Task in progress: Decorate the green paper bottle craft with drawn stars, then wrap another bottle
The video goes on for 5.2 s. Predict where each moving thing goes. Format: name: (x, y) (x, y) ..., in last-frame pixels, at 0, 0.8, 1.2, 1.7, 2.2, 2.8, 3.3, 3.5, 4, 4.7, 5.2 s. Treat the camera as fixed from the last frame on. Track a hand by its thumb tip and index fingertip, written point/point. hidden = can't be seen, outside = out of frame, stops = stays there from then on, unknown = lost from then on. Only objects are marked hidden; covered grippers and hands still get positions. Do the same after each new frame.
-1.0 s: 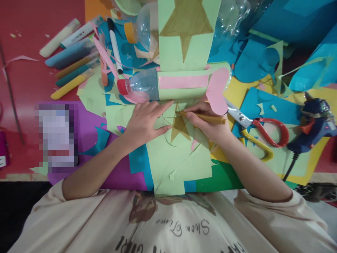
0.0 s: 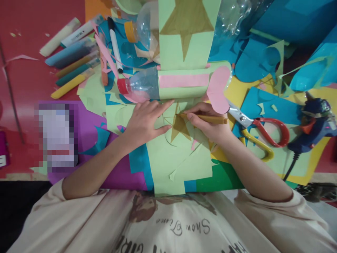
right hand: (187, 116)/(185, 119) (188, 112)/(185, 116) (187, 109)/(186, 110) (186, 114)/(186, 118) (187, 117)/(188, 121) (189, 111)/(187, 114) (189, 112)/(187, 116) (189, 115)/(187, 118) (190, 111)/(188, 116) (190, 115)/(190, 120) (192, 111)/(190, 115)

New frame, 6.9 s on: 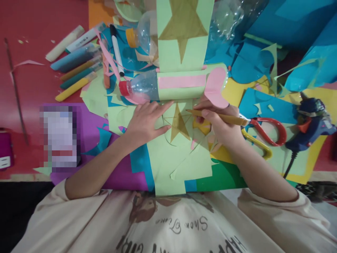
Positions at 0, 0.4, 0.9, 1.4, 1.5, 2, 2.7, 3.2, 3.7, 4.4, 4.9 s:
gold-brown marker: (219, 117) (219, 126) (214, 125) (208, 122) (208, 122) (211, 125) (214, 129) (212, 128) (216, 124) (215, 127) (212, 127)
right hand: (200, 112)/(194, 114) (196, 122)/(199, 124) (192, 122)/(193, 123) (188, 121)/(189, 121) (188, 121)/(190, 122) (192, 124)/(196, 128) (194, 126)/(195, 127) (194, 125)/(194, 126) (197, 120)/(197, 123) (195, 124)/(195, 127) (193, 123)/(193, 125)

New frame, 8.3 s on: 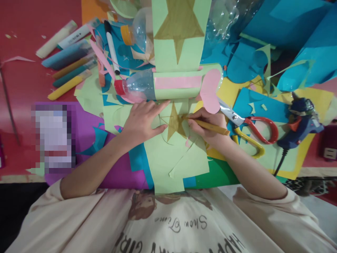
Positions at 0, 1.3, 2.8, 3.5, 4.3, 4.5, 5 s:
gold-brown marker: (206, 125) (204, 125) (203, 125) (205, 125) (218, 124) (204, 128) (186, 124)
right hand: (188, 122)/(189, 124) (186, 121)/(186, 123) (185, 121)/(185, 121) (187, 121)/(186, 121) (196, 118)/(195, 121) (183, 127)/(181, 122) (170, 125)/(170, 123)

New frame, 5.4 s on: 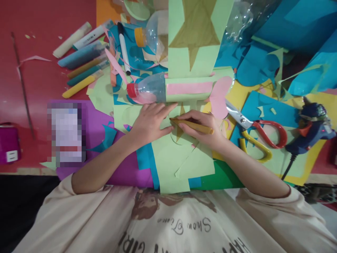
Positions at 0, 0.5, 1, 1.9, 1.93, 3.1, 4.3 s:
right hand: (177, 126)/(176, 124) (178, 125)/(178, 125) (179, 124)/(180, 125) (180, 124)/(180, 124) stops

